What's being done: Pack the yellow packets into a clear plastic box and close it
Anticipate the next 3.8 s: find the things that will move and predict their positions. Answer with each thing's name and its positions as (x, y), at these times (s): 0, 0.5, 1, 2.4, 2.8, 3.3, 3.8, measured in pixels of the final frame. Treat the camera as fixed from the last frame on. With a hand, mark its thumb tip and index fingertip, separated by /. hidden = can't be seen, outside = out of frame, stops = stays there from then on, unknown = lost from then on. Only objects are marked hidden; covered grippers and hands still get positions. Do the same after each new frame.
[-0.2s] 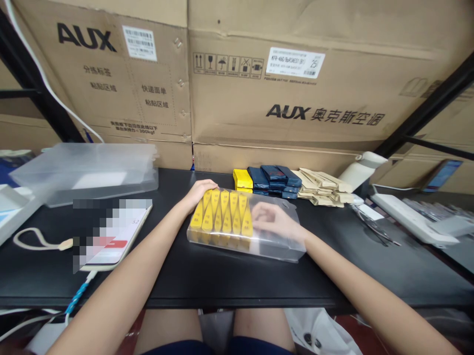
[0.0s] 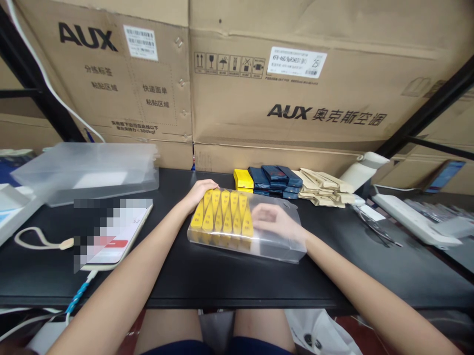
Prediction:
right hand: (253, 227)/(253, 221) (254, 234)/(250, 219) (251, 239)/(247, 211) (250, 237)/(254, 227) (249, 237)/(252, 226) stops

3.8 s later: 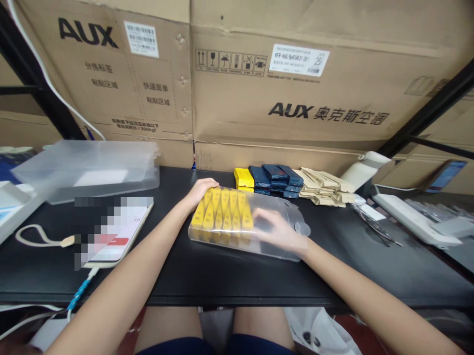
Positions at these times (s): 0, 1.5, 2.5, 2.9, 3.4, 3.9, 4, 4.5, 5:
yellow packet: (247, 216) (245, 214) (246, 214) (247, 214) (249, 213) (251, 218) (251, 219) (256, 224) (256, 224)
right hand: (249, 233)/(251, 227) (249, 223)/(251, 229) (250, 221)/(243, 224) (246, 229)/(237, 217) (253, 217)/(252, 222) (255, 217)/(246, 206) (255, 219)/(248, 211) (291, 211)/(290, 213) (295, 189)/(296, 189)

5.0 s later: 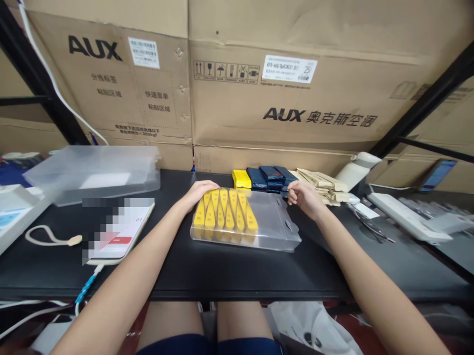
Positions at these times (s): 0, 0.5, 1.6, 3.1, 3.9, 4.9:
yellow packet: (241, 177) (241, 177) (240, 170) (292, 183) (293, 186) (293, 192)
right hand: (290, 189)/(290, 189) (266, 179)/(269, 180) (245, 173)/(240, 167) (304, 178)/(305, 182) (305, 180)/(305, 179) (300, 182)/(301, 176)

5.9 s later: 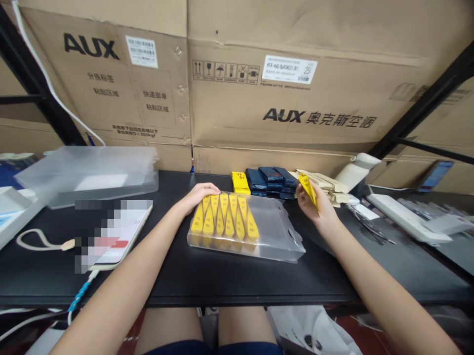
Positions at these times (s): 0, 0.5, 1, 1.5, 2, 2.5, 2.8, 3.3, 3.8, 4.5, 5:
yellow packet: (307, 190) (306, 193) (307, 195) (306, 191) (306, 193) (302, 196) (304, 195) (302, 201) (305, 217) (299, 235) (285, 223)
right hand: (306, 180)/(305, 177) (304, 180)/(303, 175) (302, 181)/(305, 175) (305, 182)/(306, 177) (302, 181)/(304, 176) (298, 184)/(298, 180) (300, 185)/(300, 179) (293, 187)/(293, 184) (292, 201)/(288, 199) (287, 225)/(272, 217) (293, 232)/(271, 217)

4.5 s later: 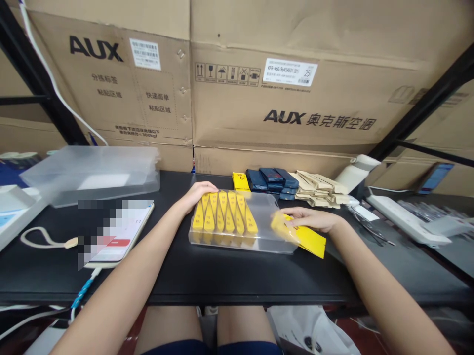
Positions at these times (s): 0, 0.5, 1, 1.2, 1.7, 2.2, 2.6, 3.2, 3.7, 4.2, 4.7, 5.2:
yellow packet: (299, 235) (284, 223) (273, 213) (272, 213) (256, 213) (251, 206) (249, 207) (248, 207) (247, 208) (248, 206) (248, 206) (251, 210)
right hand: (288, 225)/(273, 217) (294, 232)/(271, 217) (284, 221)/(270, 212) (285, 222)/(269, 210) (284, 227)/(261, 210) (273, 221)/(255, 207) (271, 219)/(252, 205) (255, 220)/(249, 201) (254, 220)/(249, 199) (253, 218)/(245, 199) (256, 218)/(247, 205) (272, 220)/(263, 218)

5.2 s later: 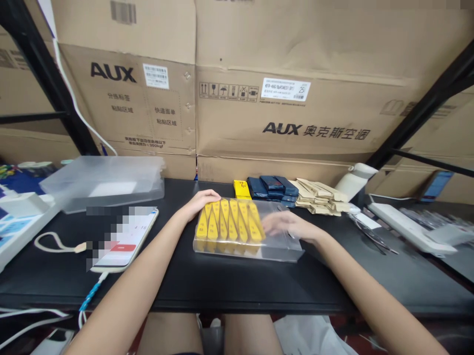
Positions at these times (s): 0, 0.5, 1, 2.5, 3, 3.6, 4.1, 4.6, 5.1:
clear plastic box: (247, 231) (243, 235) (245, 236) (243, 233) (238, 227) stops
yellow packet: (241, 188) (241, 188) (241, 188) (254, 179) (272, 201) (294, 226) (288, 226) stops
right hand: (272, 226)/(264, 225) (293, 205)/(300, 208) (283, 191)/(290, 197) (263, 179)/(260, 180) unknown

